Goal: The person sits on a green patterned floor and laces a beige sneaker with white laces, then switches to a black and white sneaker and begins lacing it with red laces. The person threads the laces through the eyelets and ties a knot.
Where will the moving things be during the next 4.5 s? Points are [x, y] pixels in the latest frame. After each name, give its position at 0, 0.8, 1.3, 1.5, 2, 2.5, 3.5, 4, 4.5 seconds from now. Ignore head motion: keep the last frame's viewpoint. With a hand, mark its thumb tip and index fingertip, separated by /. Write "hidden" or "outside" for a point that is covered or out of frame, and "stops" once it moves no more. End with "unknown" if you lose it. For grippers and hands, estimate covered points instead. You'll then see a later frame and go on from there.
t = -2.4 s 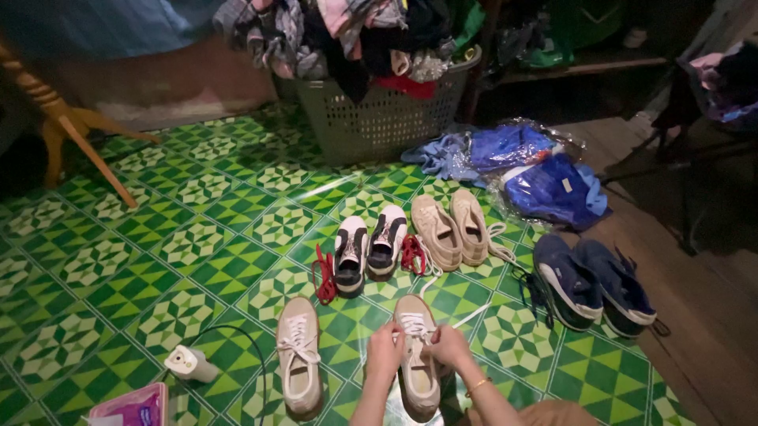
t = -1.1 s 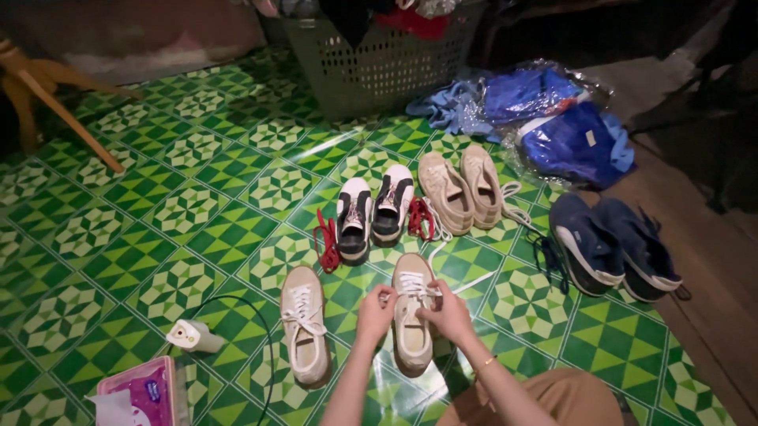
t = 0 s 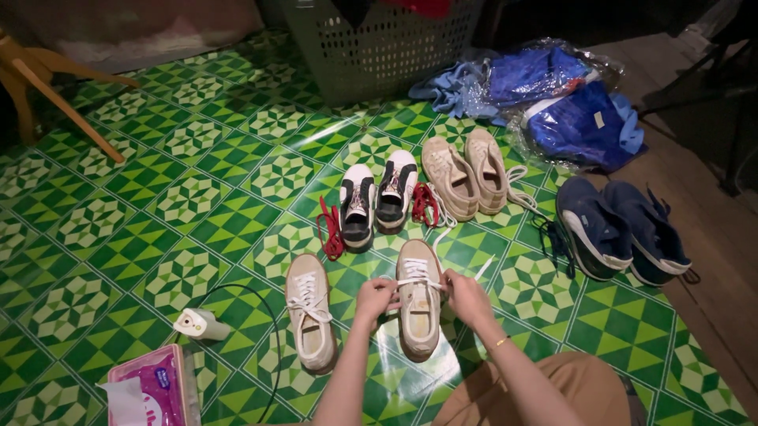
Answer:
left hand: [395, 283]/[396, 287] [396, 281]/[396, 286] [393, 279]/[391, 278] [401, 268]/[398, 263] [411, 269]/[411, 269] [407, 272]/[409, 263] [418, 272]/[414, 264] [411, 279]/[408, 275] [418, 277]/[415, 273]
right hand: [446, 287]/[447, 285] [438, 280]/[435, 285] [445, 279]/[446, 283] [435, 263]/[437, 260] [427, 282]/[427, 270] [429, 273]/[432, 265] [430, 279]/[431, 280] [422, 282]/[424, 277] [421, 276]/[427, 280]

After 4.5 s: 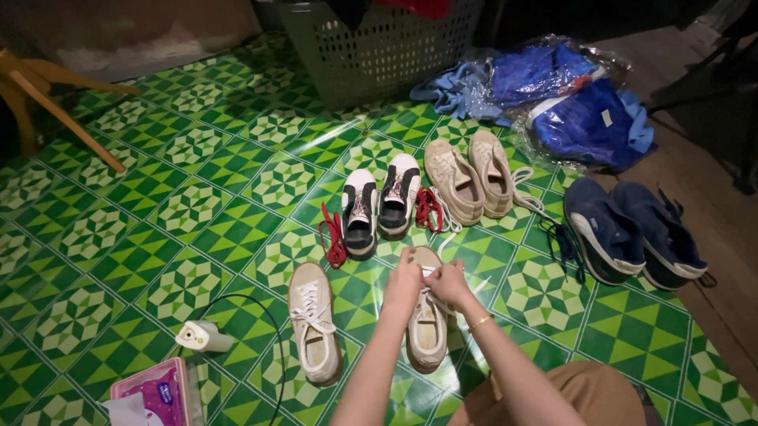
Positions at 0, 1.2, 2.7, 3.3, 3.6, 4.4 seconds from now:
left hand: [420, 283]/[417, 279] [411, 290]/[406, 282] [401, 300]/[399, 294] [397, 306]/[399, 305] [382, 282]/[388, 278] [322, 295]/[329, 285]
right hand: [424, 281]/[431, 285] [435, 278]/[437, 282] [444, 295]/[443, 290] [448, 286]/[451, 277] [423, 315]/[427, 315] [436, 323]/[421, 311]

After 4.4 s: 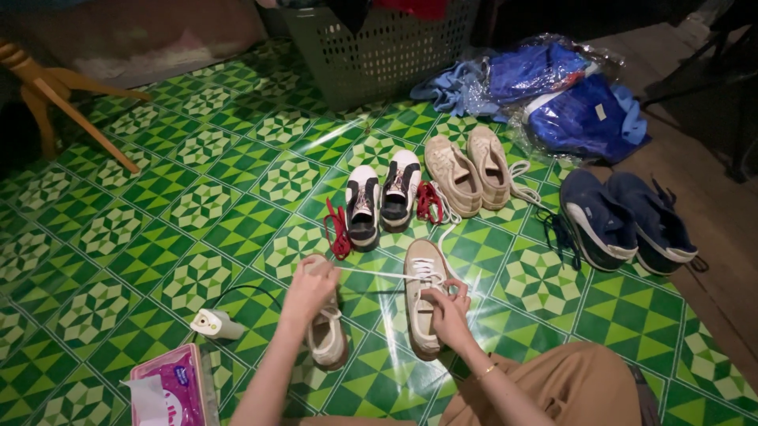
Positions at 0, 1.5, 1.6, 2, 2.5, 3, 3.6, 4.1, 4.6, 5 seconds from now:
left hand: [327, 281]/[333, 271] [408, 272]/[383, 244] [409, 270]/[383, 244] [410, 272]/[395, 242] [414, 275]/[403, 243] [415, 278]/[400, 248] [425, 287]/[386, 256] [417, 287]/[393, 259] [418, 286]/[391, 260] [418, 287]/[386, 263]
right hand: [437, 307]/[422, 296] [419, 292]/[420, 283] [418, 292]/[421, 283] [419, 291]/[420, 282] [420, 290]/[420, 283] [420, 292]/[420, 284] [425, 289]/[425, 283] [418, 288]/[420, 280] [422, 291]/[422, 283] [423, 289]/[428, 285]

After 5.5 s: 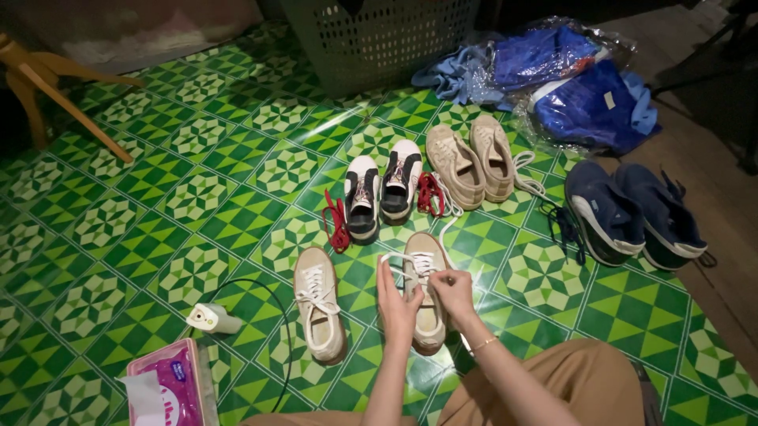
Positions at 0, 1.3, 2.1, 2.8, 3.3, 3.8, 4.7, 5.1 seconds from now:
left hand: [419, 285]/[385, 259] [419, 285]/[382, 262] [391, 272]/[391, 262] [396, 273]/[394, 272] [395, 270]/[397, 259] [397, 270]/[393, 262] stops
right hand: [430, 279]/[430, 281] [469, 282]/[472, 283] [424, 283]/[426, 276] [428, 287]/[428, 281] [426, 285]/[433, 280] [433, 282]/[440, 279] [424, 278]/[426, 274] [435, 283]/[436, 281]

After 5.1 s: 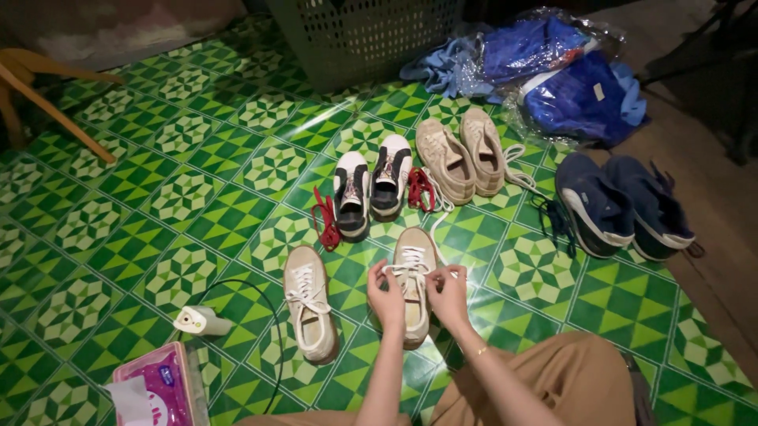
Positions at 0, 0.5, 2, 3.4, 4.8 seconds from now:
left hand: [388, 269]/[385, 262] [389, 265]/[388, 264] [387, 272]/[394, 267] [405, 281]/[387, 264] [402, 279]/[398, 269]
right hand: [428, 280]/[430, 278] [425, 278]/[426, 274] [428, 278]/[430, 275] [433, 280]/[436, 276] [472, 287]/[472, 287]

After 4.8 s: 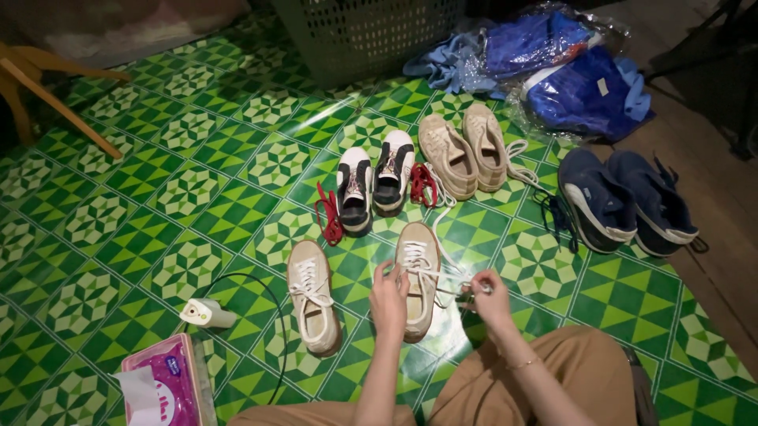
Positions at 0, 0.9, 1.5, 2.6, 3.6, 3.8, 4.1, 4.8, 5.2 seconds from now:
left hand: [403, 274]/[399, 264] [409, 269]/[405, 267] [410, 263]/[406, 257] [395, 261]/[392, 258] [414, 266]/[405, 267] [415, 270]/[405, 267] [415, 279]/[409, 264] [403, 273]/[400, 269] [410, 274]/[402, 266]
right hand: [472, 282]/[473, 283] [429, 275]/[427, 270] [418, 287]/[431, 281] [431, 268]/[432, 262] [431, 273]/[436, 275] [438, 271]/[442, 273] [437, 271]/[443, 274] [431, 273]/[436, 274] [444, 276]/[447, 271]

